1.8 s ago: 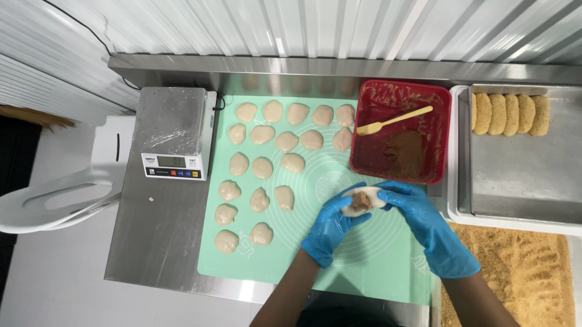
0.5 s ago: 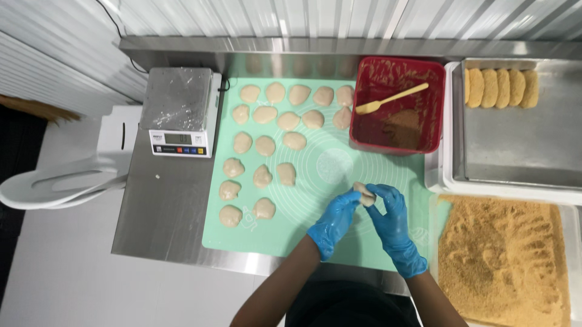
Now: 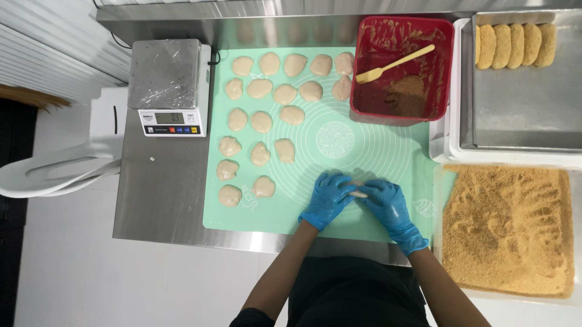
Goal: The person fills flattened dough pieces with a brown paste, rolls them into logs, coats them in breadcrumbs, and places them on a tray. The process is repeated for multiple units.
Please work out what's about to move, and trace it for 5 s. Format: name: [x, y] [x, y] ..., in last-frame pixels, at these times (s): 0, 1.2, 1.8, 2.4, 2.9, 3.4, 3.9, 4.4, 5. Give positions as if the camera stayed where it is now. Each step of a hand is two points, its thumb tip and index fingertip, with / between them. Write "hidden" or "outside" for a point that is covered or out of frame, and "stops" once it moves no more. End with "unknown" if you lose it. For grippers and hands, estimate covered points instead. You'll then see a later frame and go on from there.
filled dough piece: [358, 192] [363, 177] [368, 154] [376, 173] [388, 184] [377, 190] [378, 178] [389, 189] [393, 191]
left hand: [350, 197]/[352, 184] [355, 185]/[362, 167] [362, 165]/[368, 141] [369, 165]/[380, 162] [385, 181]/[387, 174] [377, 181]/[384, 170] [350, 161]/[362, 147] [369, 185]/[398, 180] [391, 194]/[399, 183]
right hand: [364, 199]/[363, 188] [368, 187]/[368, 166] [373, 162]/[376, 145] [388, 171]/[389, 164] [394, 187]/[397, 179] [381, 170]/[375, 161] [374, 184]/[382, 170] [402, 196]/[399, 179] [406, 189]/[412, 178]

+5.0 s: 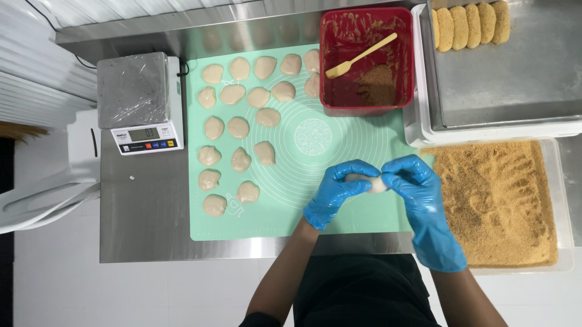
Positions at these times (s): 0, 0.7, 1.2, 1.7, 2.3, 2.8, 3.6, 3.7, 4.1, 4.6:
filled dough piece: [371, 183] [352, 169] [353, 169] [354, 169] [407, 174] [502, 217] [497, 206] [496, 208] [517, 191] [491, 199]
left hand: [369, 187]/[376, 175] [347, 162]/[353, 157] [364, 201]/[369, 167] [357, 186]/[353, 147] [393, 179]/[392, 164] [483, 217]/[495, 210] [484, 211]/[485, 196] [485, 208]/[487, 192] [484, 202]/[487, 177] [472, 209]/[465, 180]
right hand: [383, 180]/[387, 169] [385, 171]/[378, 160] [396, 184]/[394, 173] [381, 178]/[385, 155] [420, 186]/[420, 171] [510, 223]/[516, 213] [507, 214]/[512, 198] [511, 213]/[514, 198] [560, 211]/[545, 190] [506, 220]/[518, 204]

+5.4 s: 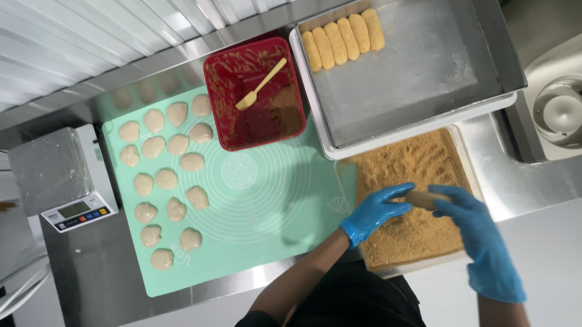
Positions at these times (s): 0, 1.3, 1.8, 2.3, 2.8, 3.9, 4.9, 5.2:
filled dough piece: [426, 200] [383, 34] stops
pale dough piece: [197, 197] [197, 197] [197, 197] [211, 185] hidden [275, 195] [237, 217] [242, 217]
left hand: [406, 205]/[411, 186] [404, 70]/[400, 27] [201, 197]/[189, 196] [221, 187]/[212, 182] [244, 223]/[243, 215] [261, 224]/[265, 216] [221, 209]/[238, 189] [233, 215]/[245, 204]
right hand: [438, 202]/[432, 190] [422, 18]/[423, 8] [404, 137]/[403, 135] [291, 203]/[285, 192] [245, 196]/[239, 170] [280, 186]/[269, 176] [227, 227]/[230, 217] [241, 116]/[244, 106]

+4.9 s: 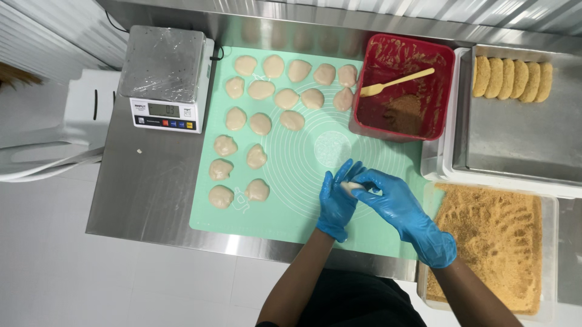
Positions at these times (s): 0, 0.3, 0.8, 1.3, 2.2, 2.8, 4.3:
pale dough piece: [352, 188] [344, 190] [366, 174] [403, 160] [402, 161] [401, 145] [365, 144]
yellow spatula: [397, 81] [397, 81] [408, 91] [402, 100] [398, 113] [428, 155] [397, 115]
left hand: [329, 174]/[352, 163] [342, 184]/[348, 180] [368, 160]/[371, 171] [404, 140]/[411, 160] [397, 145]/[409, 156] [378, 136]/[406, 129] [357, 138]/[363, 126]
right hand: [356, 191]/[356, 184] [405, 99]/[406, 92] [425, 83]/[421, 83] [412, 91]/[408, 90] [414, 101]/[410, 100] [436, 169]/[437, 155] [376, 160]/[371, 135]

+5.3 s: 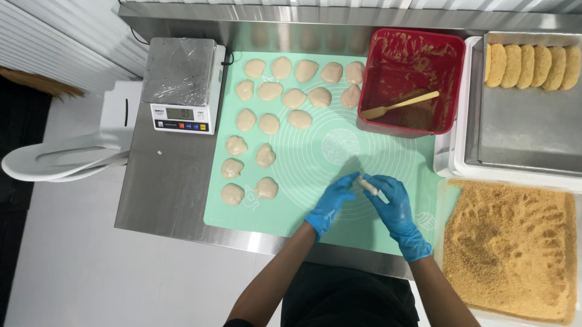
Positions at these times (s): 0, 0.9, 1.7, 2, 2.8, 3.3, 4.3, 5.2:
pale dough piece: [367, 185] [366, 186] [372, 176] [372, 170] [374, 155] [378, 157] [384, 192] [376, 198]
left hand: [354, 191]/[360, 173] [355, 185]/[352, 181] [360, 181]/[366, 165] [361, 173]/[367, 159] [358, 160]/[370, 145] [372, 158]/[378, 151] [390, 197]/[391, 188] [371, 195]/[376, 171]
right hand: [366, 194]/[367, 178] [373, 190]/[379, 186] [377, 184]/[380, 165] [378, 179]/[380, 159] [385, 163]/[386, 146] [387, 167]/[389, 151] [399, 198]/[402, 190] [378, 208]/[379, 184]

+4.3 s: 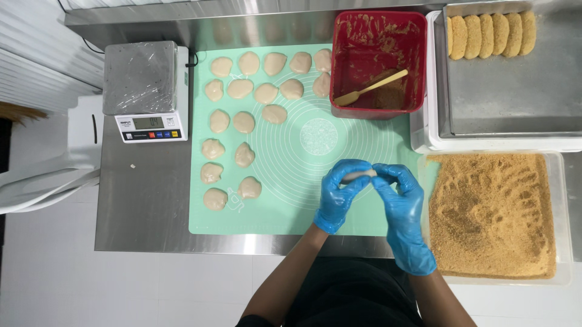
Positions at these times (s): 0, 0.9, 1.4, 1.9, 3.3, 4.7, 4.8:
pale dough piece: [360, 175] [353, 182] [355, 185] [360, 196] [357, 191] [343, 162] [347, 160]
left hand: [367, 180]/[367, 170] [348, 180]/[351, 156] [347, 181]/[360, 173] [358, 190]/[366, 182] [351, 184]/[358, 171] [335, 176]/[332, 153] [339, 172]/[336, 159]
right hand: [376, 179]/[377, 172] [356, 192]/[354, 169] [370, 194]/[368, 174] [369, 192]/[366, 183] [367, 183]/[363, 169] [353, 168]/[352, 146] [357, 163]/[358, 147]

